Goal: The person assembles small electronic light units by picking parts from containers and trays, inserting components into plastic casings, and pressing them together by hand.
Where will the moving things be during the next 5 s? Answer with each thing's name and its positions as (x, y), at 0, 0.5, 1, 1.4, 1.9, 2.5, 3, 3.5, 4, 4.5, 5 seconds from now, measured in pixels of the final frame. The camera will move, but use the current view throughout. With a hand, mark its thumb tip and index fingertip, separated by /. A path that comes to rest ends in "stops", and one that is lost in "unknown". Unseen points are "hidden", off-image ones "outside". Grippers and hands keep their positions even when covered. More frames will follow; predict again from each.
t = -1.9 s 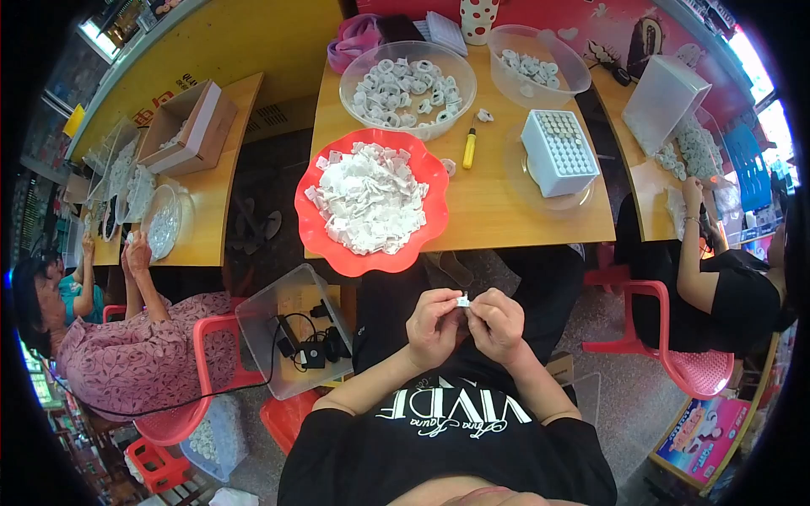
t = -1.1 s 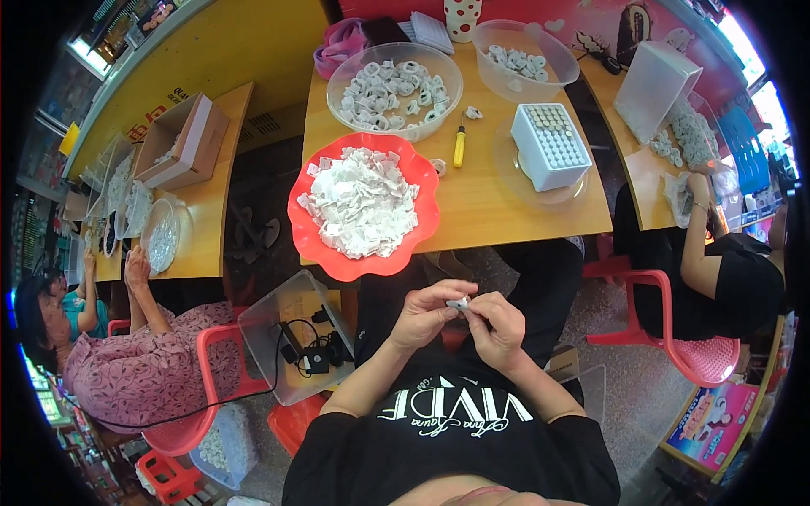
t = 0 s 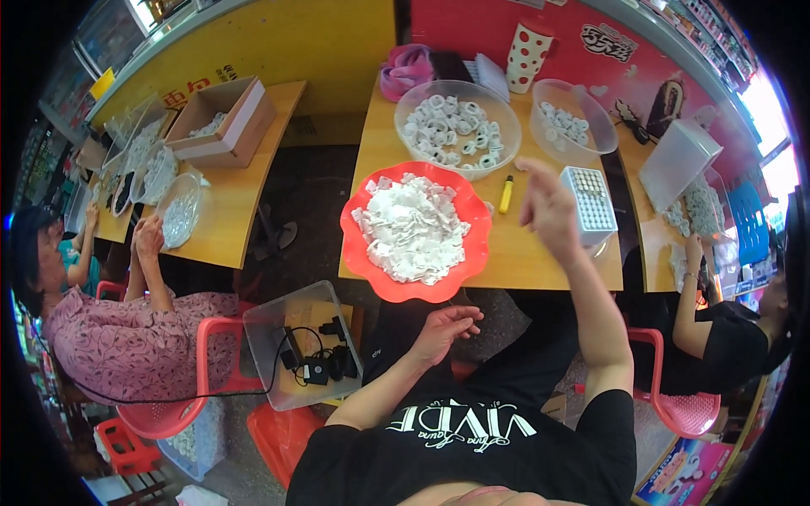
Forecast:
white round light casing: hidden hidden hidden hidden (500, 305) (496, 324) (497, 321) (497, 319) (495, 320) (499, 330) (492, 324)
left hand: (468, 321)/(476, 311) (469, 325)/(477, 315) (466, 324)/(474, 315) (460, 329)/(468, 320) (471, 328)/(490, 316) (483, 321)/(497, 305) (485, 323)/(500, 307) (485, 319)/(501, 304) (482, 318)/(500, 305) (491, 333)/(504, 320) (481, 325)/(495, 311)
right hand: (530, 186)/(519, 164) (452, 226)/(439, 210) (473, 163)/(467, 155) (474, 157)/(466, 149) (498, 318)/(504, 282) (499, 333)/(502, 306) (592, 188)/(593, 185) (587, 195)/(589, 192) (534, 308)/(540, 306) (505, 334)/(509, 330) (568, 270)/(570, 266)

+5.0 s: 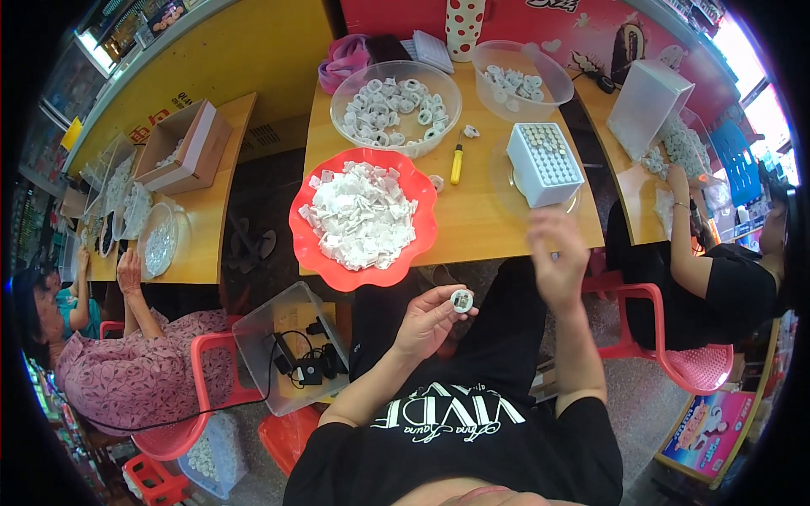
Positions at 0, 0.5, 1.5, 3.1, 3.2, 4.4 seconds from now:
left hand: (449, 303)/(463, 287) (449, 300)/(464, 284) (463, 313)/(476, 301) (445, 297)/(452, 287) (445, 296)/(454, 284) (446, 302)/(460, 288)
right hand: (534, 233)/(535, 229) (561, 152)/(560, 146) (478, 315)/(478, 311) (463, 316)/(466, 310) stops

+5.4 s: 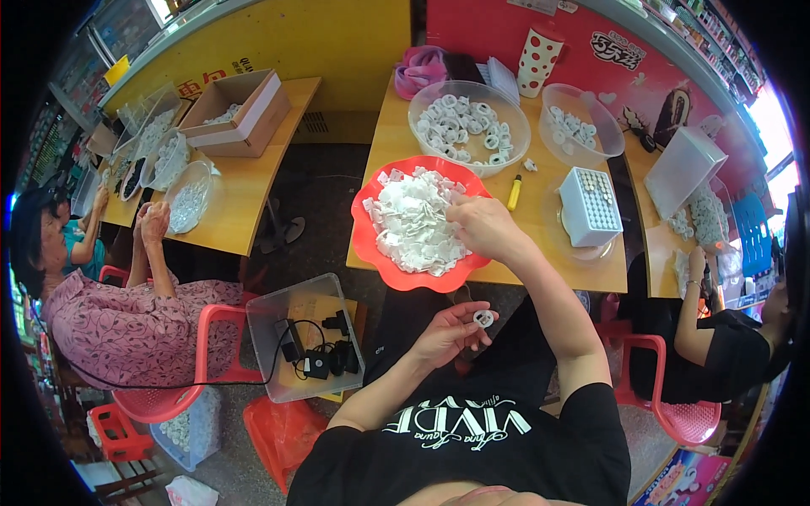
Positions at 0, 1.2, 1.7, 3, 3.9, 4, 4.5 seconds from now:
left hand: (475, 325)/(488, 305) (475, 320)/(489, 299) (476, 321)/(488, 303) (482, 331)/(497, 320) stops
right hand: (459, 228)/(459, 221) (504, 261)/(504, 252) (503, 325)/(510, 318) (500, 347)/(499, 330) (497, 340)/(498, 327) (499, 332)/(506, 313) (498, 329)/(502, 311)

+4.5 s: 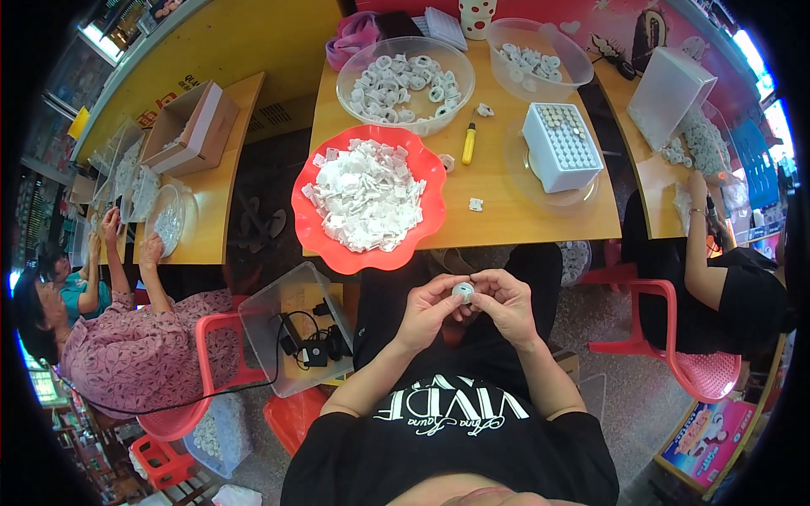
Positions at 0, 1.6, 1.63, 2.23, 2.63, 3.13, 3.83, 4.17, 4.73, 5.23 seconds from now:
white round light casing: (463, 292) (467, 301) (465, 299) (467, 296) (502, 207) hidden hidden hidden hidden hidden
white round light casing: hidden hidden hidden hidden hidden hidden hidden hidden (439, 78) (455, 163)
left hand: (461, 297)/(471, 282) (461, 309)/(456, 305) (461, 308)/(456, 304) (463, 306)/(460, 298) (463, 303)/(460, 278) (458, 297)/(456, 278) (455, 296)/(454, 281) (449, 300)/(448, 287) (452, 306)/(453, 293) (461, 309)/(463, 298)
right hand: (473, 297)/(474, 277) (473, 310)/(478, 307) (473, 309)/(478, 306) (474, 304)/(479, 305) (518, 205)/(520, 205) (440, 169)/(437, 159) (428, 116)/(417, 105) (406, 136)/(399, 122) (440, 95)/(441, 87) (477, 177)/(469, 163)

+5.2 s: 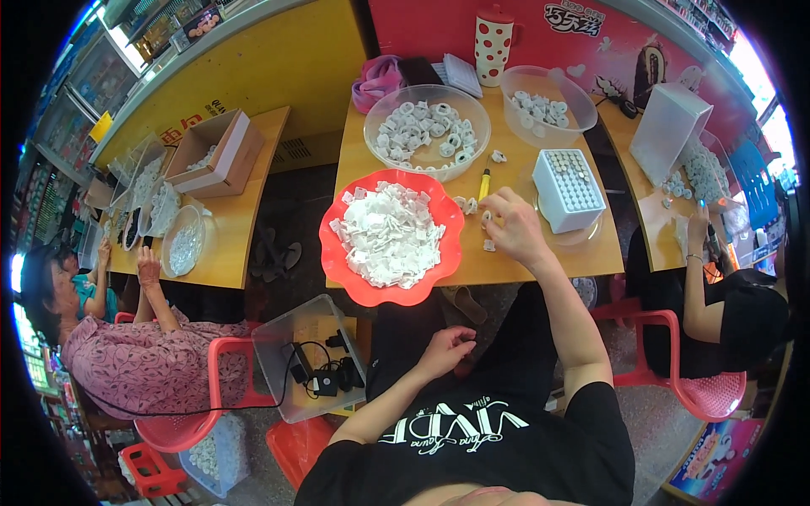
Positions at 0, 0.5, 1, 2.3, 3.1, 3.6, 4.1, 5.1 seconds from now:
white round light casing: (471, 206) (487, 201) (488, 312) (476, 330) (488, 325) (485, 328) (484, 328) (491, 324)
left hand: (472, 344)/(475, 334) (469, 342)/(473, 332) (475, 312)/(490, 295) (461, 324)/(481, 318) (476, 321)/(492, 314) (477, 325)/(491, 316) (468, 322)/(486, 315) (477, 318)/(495, 310)
right hand: (491, 220)/(484, 207) (496, 199)/(498, 193) (498, 307)/(501, 307) (581, 183)/(579, 176) (498, 329)/(501, 324) (489, 330)/(492, 327) (575, 186)/(574, 174) (576, 193)/(578, 185)

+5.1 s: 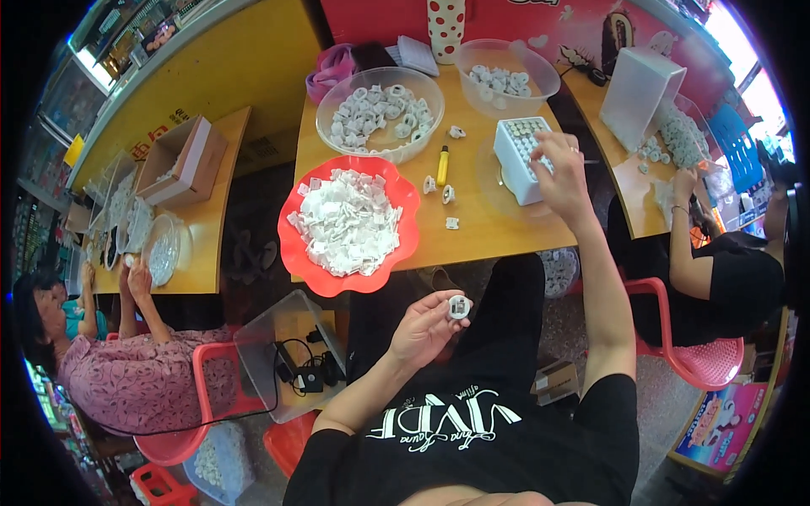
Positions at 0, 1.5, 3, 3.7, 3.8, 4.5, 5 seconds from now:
small white plastic cover: (452, 223) (452, 223) (458, 312) hidden hidden hidden hidden
left hand: (443, 302)/(461, 292) (451, 318)/(461, 316) (437, 314)/(455, 298) (435, 310)/(457, 298) (435, 309)/(457, 298) (441, 311)/(454, 302) (448, 318)/(457, 304)
right hand: (536, 164)/(538, 156) (457, 325)/(468, 318) (462, 317)/(459, 307) (451, 313)/(449, 312) (450, 314)/(448, 312) (456, 312)/(454, 306) (458, 315)/(458, 312)

